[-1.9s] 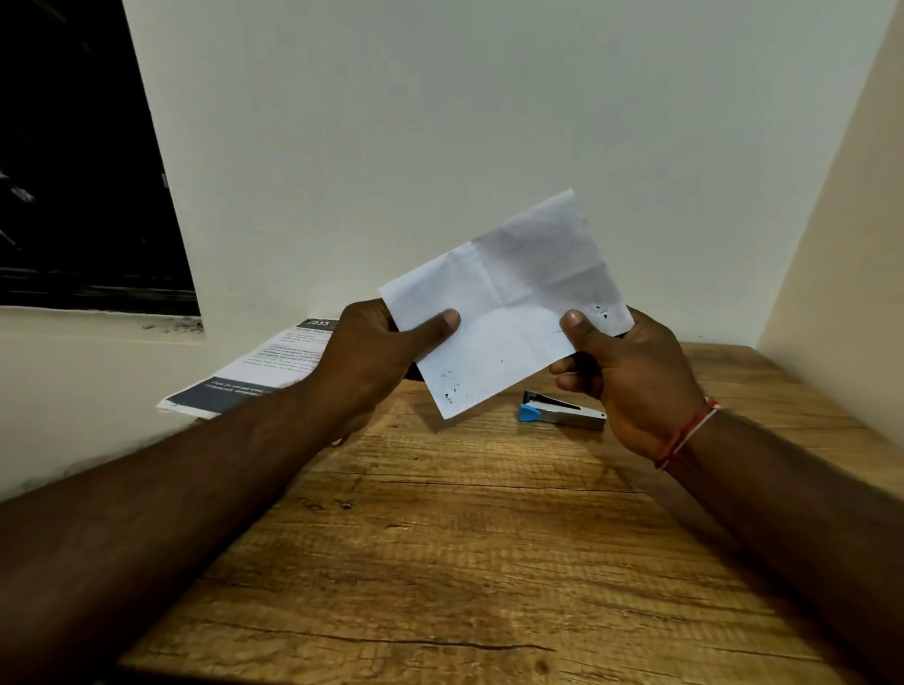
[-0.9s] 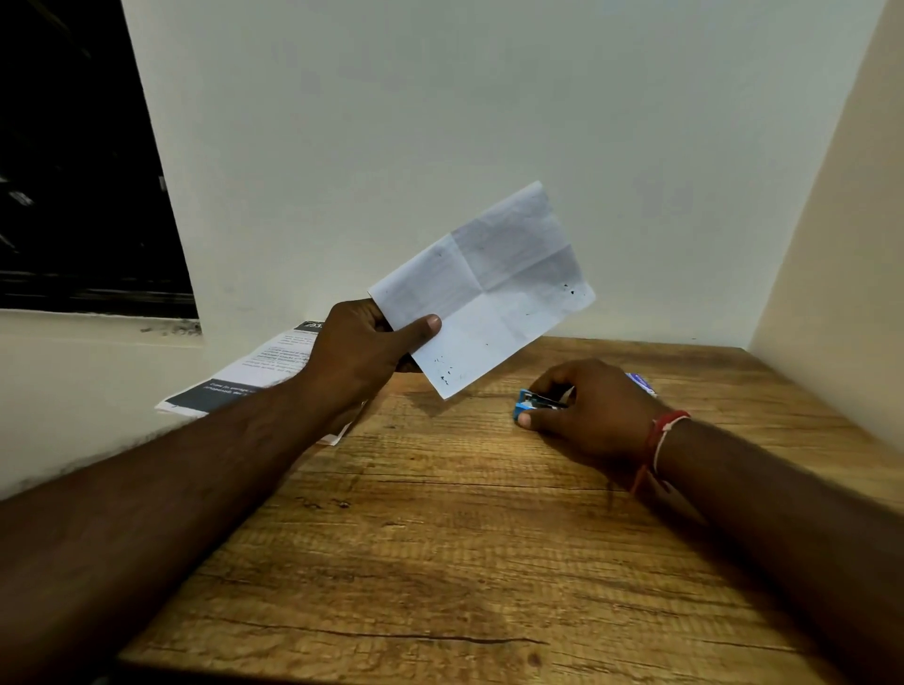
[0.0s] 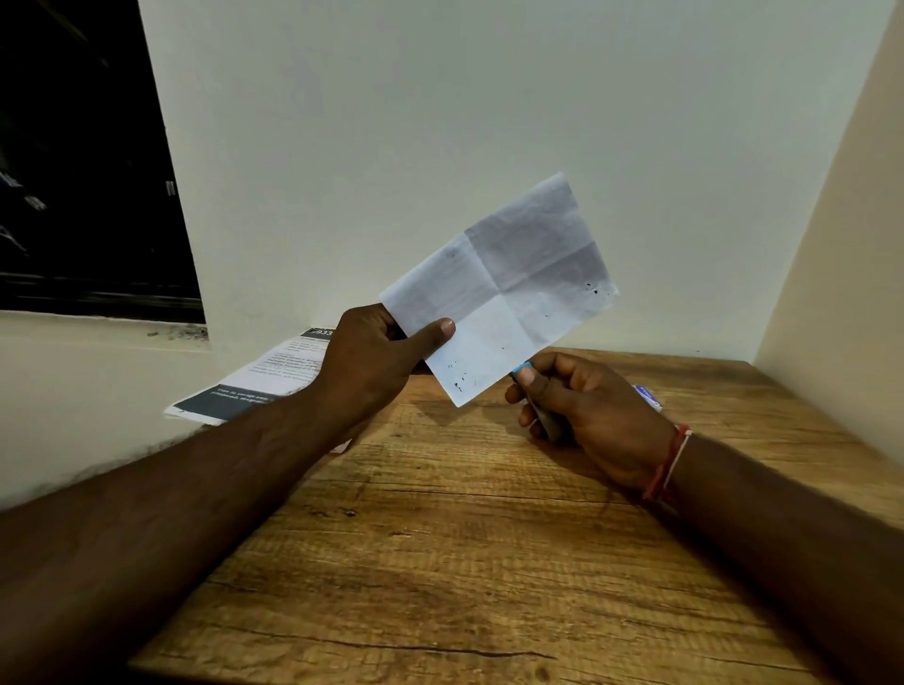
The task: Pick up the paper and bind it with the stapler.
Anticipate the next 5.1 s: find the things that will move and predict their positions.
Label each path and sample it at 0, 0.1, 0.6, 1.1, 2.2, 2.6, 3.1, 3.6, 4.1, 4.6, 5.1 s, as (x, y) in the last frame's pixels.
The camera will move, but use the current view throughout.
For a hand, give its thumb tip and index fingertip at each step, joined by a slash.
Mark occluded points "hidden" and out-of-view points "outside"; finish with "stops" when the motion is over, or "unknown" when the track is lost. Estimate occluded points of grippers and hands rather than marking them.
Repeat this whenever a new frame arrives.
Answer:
folded white paper: (500, 291) (502, 291) (503, 287) (512, 293) (531, 302) (533, 298) (535, 294) (539, 291) (539, 292) (507, 290) (514, 299)
blue and silver stapler: (541, 405) (541, 408) (539, 402) (540, 397) (543, 386) (547, 382) (522, 403) (512, 402) (514, 395) (541, 411) (540, 425)
left hand: (445, 327)/(431, 311) (449, 328)/(434, 313) (447, 323)/(433, 308) (452, 328)/(439, 318) (467, 340)/(457, 322) (467, 341)/(458, 323) (470, 335)/(458, 313) (474, 336)/(465, 317) (477, 339)/(465, 328) (450, 328)/(441, 312) (454, 333)/(446, 315)
right hand: (525, 372)/(517, 386) (522, 373)/(516, 386) (530, 370)/(515, 381) (536, 370)/(518, 376) (540, 360)/(520, 381) (541, 352)/(526, 362) (514, 382)/(497, 372) (509, 387)/(493, 378) (510, 380)/(499, 367) (515, 431)/(523, 408) (510, 419)/(516, 399)

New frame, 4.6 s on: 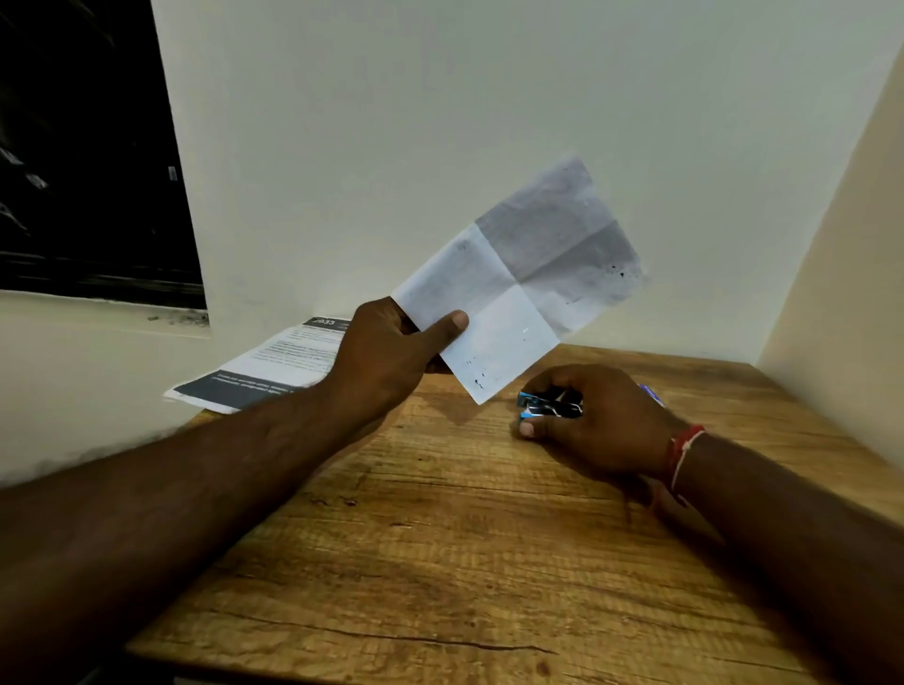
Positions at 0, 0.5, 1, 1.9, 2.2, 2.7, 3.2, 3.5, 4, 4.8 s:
folded white paper: (516, 282) (523, 292) (522, 309) (483, 330) (491, 332) (502, 326) (498, 327) (493, 324) (507, 326) (507, 318)
blue and silver stapler: (548, 405) (549, 420) (544, 436) stops
left hand: (457, 319)/(448, 303) (461, 324)/(453, 306) (470, 342)/(422, 259) (453, 344)/(463, 325) (507, 364)/(486, 330) (512, 442)/(502, 324) (501, 417)/(494, 325) (499, 411)/(491, 322) (503, 418)/(497, 330) (521, 401)/(501, 351)
right hand: (519, 425)/(527, 403) (515, 413)/(521, 393) (551, 354)/(542, 361) (519, 393)/(514, 351) (518, 393)/(513, 345) (521, 383)/(518, 349) (515, 398)/(516, 345) (515, 411)/(514, 340) (504, 419)/(503, 360) (510, 398)/(515, 336)

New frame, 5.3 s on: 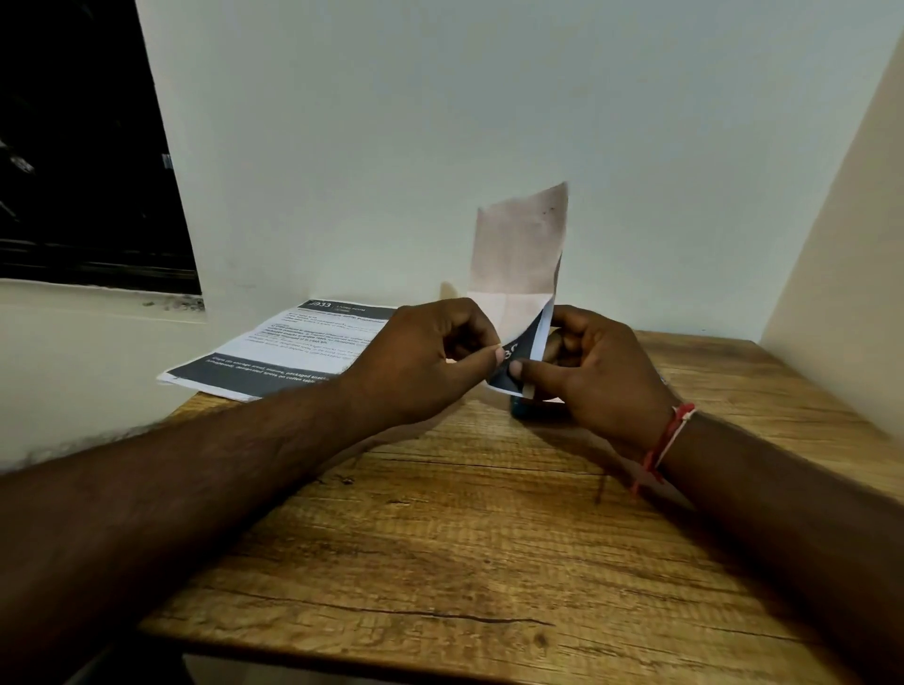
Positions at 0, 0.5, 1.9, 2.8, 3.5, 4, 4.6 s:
folded white paper: (514, 291) (518, 298) (484, 294) (487, 295) (492, 298) (486, 294) (498, 295)
right hand: (514, 369)/(520, 316) (515, 365)/(521, 319) (508, 370)/(503, 323) (513, 365)/(503, 333) (510, 362)/(503, 332) (511, 361)/(508, 352) (516, 360)/(513, 354)

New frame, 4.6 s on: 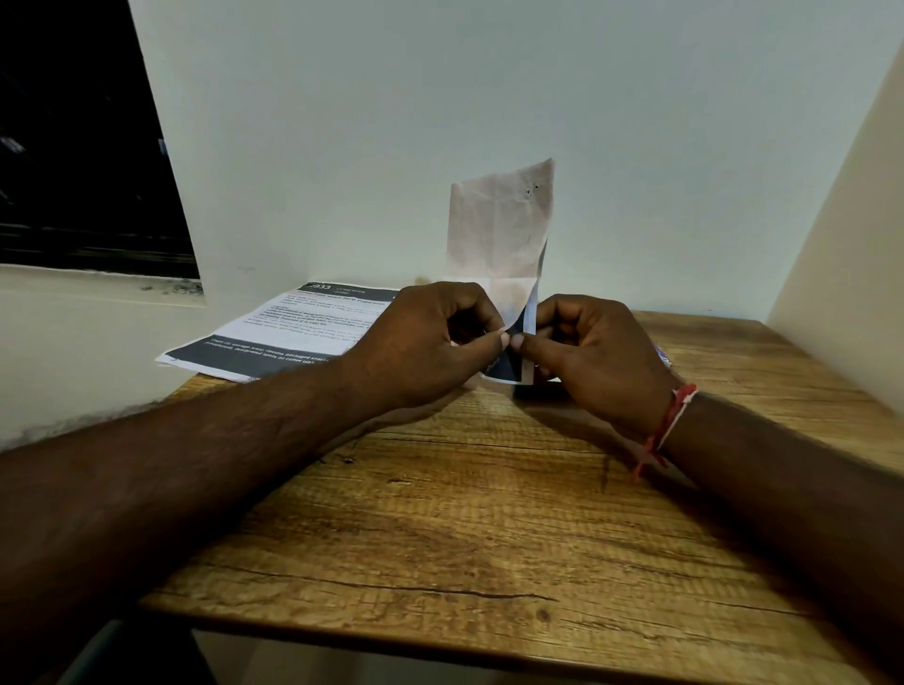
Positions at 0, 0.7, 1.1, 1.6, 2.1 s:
folded white paper: (500, 273) (518, 275) (521, 275) (513, 275) (481, 262)
left hand: (496, 338)/(491, 342) (495, 331)/(484, 336) (493, 329)/(482, 334) (492, 292)/(486, 303) (436, 272)/(438, 254)
right hand: (519, 340)/(515, 334) (523, 335)/(521, 335) (526, 335)/(520, 332) (530, 337)/(516, 328) (550, 316)/(533, 320)

